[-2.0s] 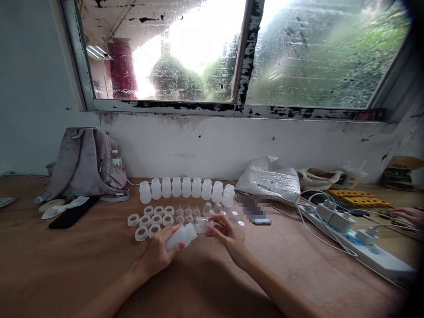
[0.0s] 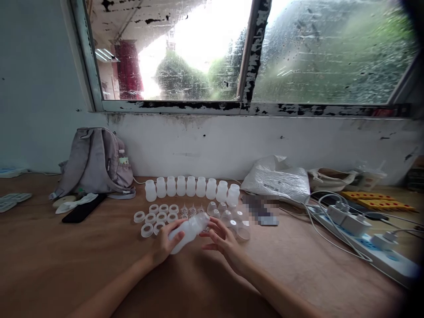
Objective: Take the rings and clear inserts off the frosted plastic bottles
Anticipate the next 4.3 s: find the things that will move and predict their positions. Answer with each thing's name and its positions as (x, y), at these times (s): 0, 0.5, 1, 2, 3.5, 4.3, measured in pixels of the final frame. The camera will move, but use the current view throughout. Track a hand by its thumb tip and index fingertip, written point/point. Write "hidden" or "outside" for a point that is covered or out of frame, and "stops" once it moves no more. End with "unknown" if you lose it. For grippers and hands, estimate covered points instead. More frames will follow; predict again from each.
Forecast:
frosted plastic baby bottle with ring and nipple: (184, 235) (143, 193) (142, 194) stops
clear dome cap: (202, 220) (140, 177) (139, 179) (138, 185) stops
frosted plastic screw ring: (159, 228) (159, 228) (159, 228) (159, 228) (195, 231) (195, 244)
clear silicone nipple insert: hidden (204, 225) (204, 225) (203, 227) (194, 244) (195, 242)
left hand: (183, 230)/(188, 222) (142, 194)/(143, 191) unknown
right hand: (211, 233)/(206, 220) (204, 239)/(203, 241) (202, 239)/(203, 243) (206, 231)/(204, 232) (208, 242)/(202, 236) (208, 244)/(201, 233)

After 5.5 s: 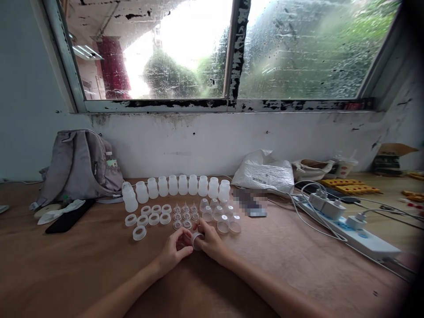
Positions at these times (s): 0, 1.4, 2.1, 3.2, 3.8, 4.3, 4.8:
frosted plastic baby bottle: (142, 193) (142, 193) (142, 191) (178, 235) (175, 237) (176, 242) (176, 241)
frosted plastic screw ring: (197, 240) (184, 243) (192, 227) (196, 224) (194, 228) (194, 235) (194, 235)
clear silicone nipple insert: (197, 238) (190, 243) (198, 227) (202, 223) (200, 226) (200, 233) (200, 233)
left hand: (194, 249)/(192, 241) (191, 245)/(188, 241) (147, 186)/(139, 183) (185, 250)/(179, 222) (178, 244)/(180, 225) (179, 250)/(182, 231) (180, 250)/(183, 228)
right hand: (198, 239)/(194, 232) (195, 243)/(196, 248) (202, 228)/(203, 232) (208, 224)/(205, 223) (207, 226)/(203, 225) (203, 226)/(212, 240) (203, 233)/(205, 235)

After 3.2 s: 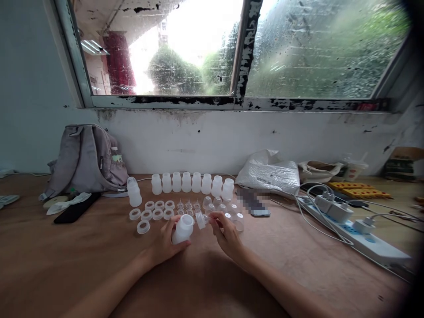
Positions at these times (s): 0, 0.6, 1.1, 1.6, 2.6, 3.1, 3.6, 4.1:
frosted plastic baby bottle: (183, 230) (180, 232) (181, 237) (181, 235) (185, 237) (186, 240) (183, 233) (183, 233)
frosted plastic screw ring: (200, 220) (198, 224) (198, 231) (198, 231) (200, 233) (201, 237) (198, 228) (198, 227)
clear silicone nipple insert: (207, 219) (204, 222) (205, 229) (205, 229) (206, 233) (209, 236) (204, 225) (204, 224)
clear dome cap: (227, 218) (227, 218) (227, 218) (227, 218) (227, 218) (227, 218) (220, 213) (213, 218)
left hand: (189, 245)/(184, 218) (182, 238)/(184, 221) (183, 244)/(187, 226) (184, 244)/(187, 223) (186, 247)/(191, 226) (186, 249)/(192, 227) (185, 239)/(188, 222) (186, 238)/(189, 224)
right hand: (213, 221)/(209, 220) (211, 223)/(208, 221) (208, 223)/(216, 236) (207, 229)/(209, 231) (202, 239)/(198, 226) (226, 213)/(221, 211) (222, 209)/(219, 209) (217, 209)/(221, 222)

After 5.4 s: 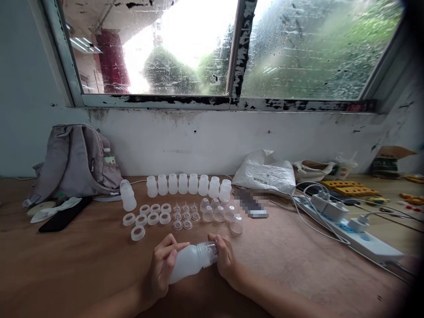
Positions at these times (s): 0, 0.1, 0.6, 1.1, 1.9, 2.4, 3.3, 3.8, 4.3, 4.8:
frosted plastic baby bottle: (185, 262) (185, 261) (187, 265) (186, 243) (186, 239) (148, 189) (141, 192) stops
frosted plastic screw ring: (203, 254) (202, 253) (204, 261) (201, 235) (186, 223) (146, 177) (140, 183) stops
clear silicone nipple insert: (211, 253) (210, 251) (213, 260) (207, 231) hidden hidden hidden hidden hidden hidden
clear dome cap: (210, 253) (210, 251) (212, 260) (208, 232) (185, 218) (145, 172) (138, 178) stops
frosted plastic screw ring: (164, 218) (164, 218) (164, 218) (164, 218) (164, 218) (164, 218) (164, 218) (166, 217) (174, 221) (193, 238)
clear silicone nipple insert: (187, 224) (187, 224) (187, 224) (187, 224) (187, 224) (187, 224) (187, 224) (187, 224) (192, 239) (193, 239)
left hand: (177, 249)/(192, 243) (177, 250)/(192, 244) (176, 261)/(191, 247) (184, 252)/(190, 226) (190, 221)/(192, 210) (151, 170)/(147, 170) (143, 177)/(141, 176) (165, 206)/(164, 204) (178, 222)/(177, 221) (198, 244)/(198, 228)
right hand: (220, 236)/(207, 241) (220, 237)/(207, 243) (219, 245)/(217, 260) (210, 219)/(209, 233) (206, 222)/(197, 227) (204, 224)/(197, 227) (203, 224)/(197, 228) (194, 225)/(193, 222) (194, 243)/(193, 237) (207, 233)/(199, 225)

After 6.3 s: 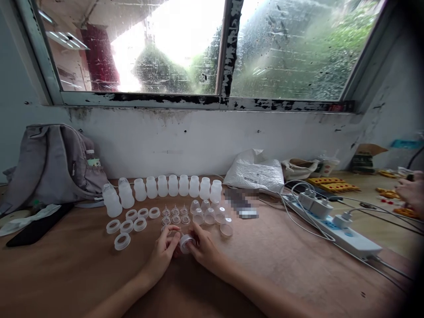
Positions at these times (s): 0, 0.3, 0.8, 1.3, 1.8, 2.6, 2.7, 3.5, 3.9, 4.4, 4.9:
frosted plastic screw ring: (186, 244) (187, 241) (187, 244) (187, 244) (188, 243) (183, 241) (184, 241) (185, 245) (185, 244) (183, 243) (188, 235)
clear silicone nipple insert: (187, 242) (187, 244) (187, 246) (187, 248) (187, 248) (184, 241) (184, 241) (186, 245) (187, 243) (183, 238) (190, 232)
left hand: (180, 232)/(182, 232) (188, 244)/(186, 242) (186, 248)/(183, 248) (186, 251)/(184, 250) (185, 244)/(182, 246) (180, 234)/(183, 234) (181, 234)/(183, 234) (181, 239)/(182, 242) (181, 239)/(181, 237) (175, 227)/(175, 223) (142, 189)/(139, 183)
right hand: (190, 241)/(190, 238) (192, 242)/(192, 240) (190, 243)/(190, 239) (192, 243)/(189, 238) (192, 242)/(189, 238) (185, 237)/(186, 238) (185, 238)/(186, 238) (183, 244)/(188, 241) (187, 245)/(183, 238) (183, 248)/(181, 236) (188, 238)/(189, 232)

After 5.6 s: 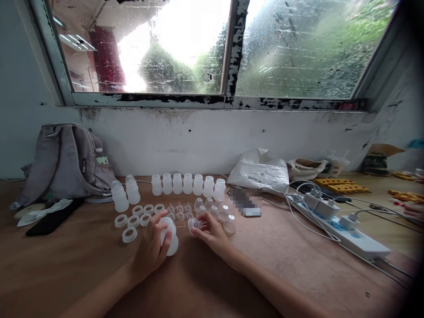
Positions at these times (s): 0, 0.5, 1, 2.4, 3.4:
left hand: (166, 230)/(168, 226) (179, 243)/(169, 215) (179, 243)/(177, 217) (178, 247)/(176, 229) (179, 248)/(177, 229)
right hand: (194, 228)/(198, 223) (195, 225)/(201, 226) (196, 227)/(198, 218) (198, 221)/(205, 237) (198, 228)/(208, 239)

